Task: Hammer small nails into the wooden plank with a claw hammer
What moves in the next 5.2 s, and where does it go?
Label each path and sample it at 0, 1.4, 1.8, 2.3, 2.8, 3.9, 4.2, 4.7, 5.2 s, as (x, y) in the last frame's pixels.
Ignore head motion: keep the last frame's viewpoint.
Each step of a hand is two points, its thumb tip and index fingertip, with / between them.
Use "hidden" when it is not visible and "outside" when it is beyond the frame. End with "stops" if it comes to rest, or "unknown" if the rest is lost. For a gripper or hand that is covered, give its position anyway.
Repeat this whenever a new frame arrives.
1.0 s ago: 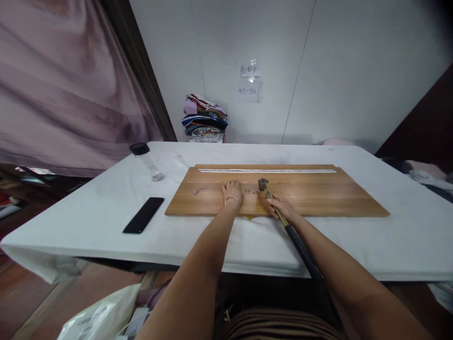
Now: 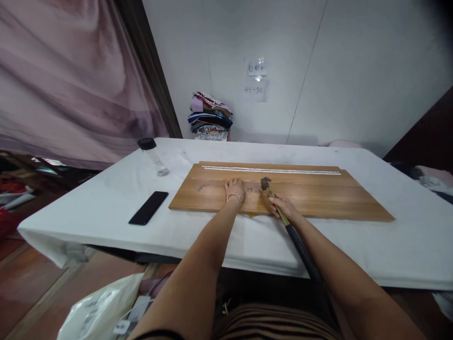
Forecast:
claw hammer with black grip: (288, 226) (289, 226) (290, 226) (300, 204) (302, 204) (301, 216) stops
right hand: (267, 199)/(268, 199) (268, 198)/(267, 198) (270, 198)/(268, 198) (276, 180)/(274, 183) (276, 184)/(277, 187) (274, 191)/(271, 197) stops

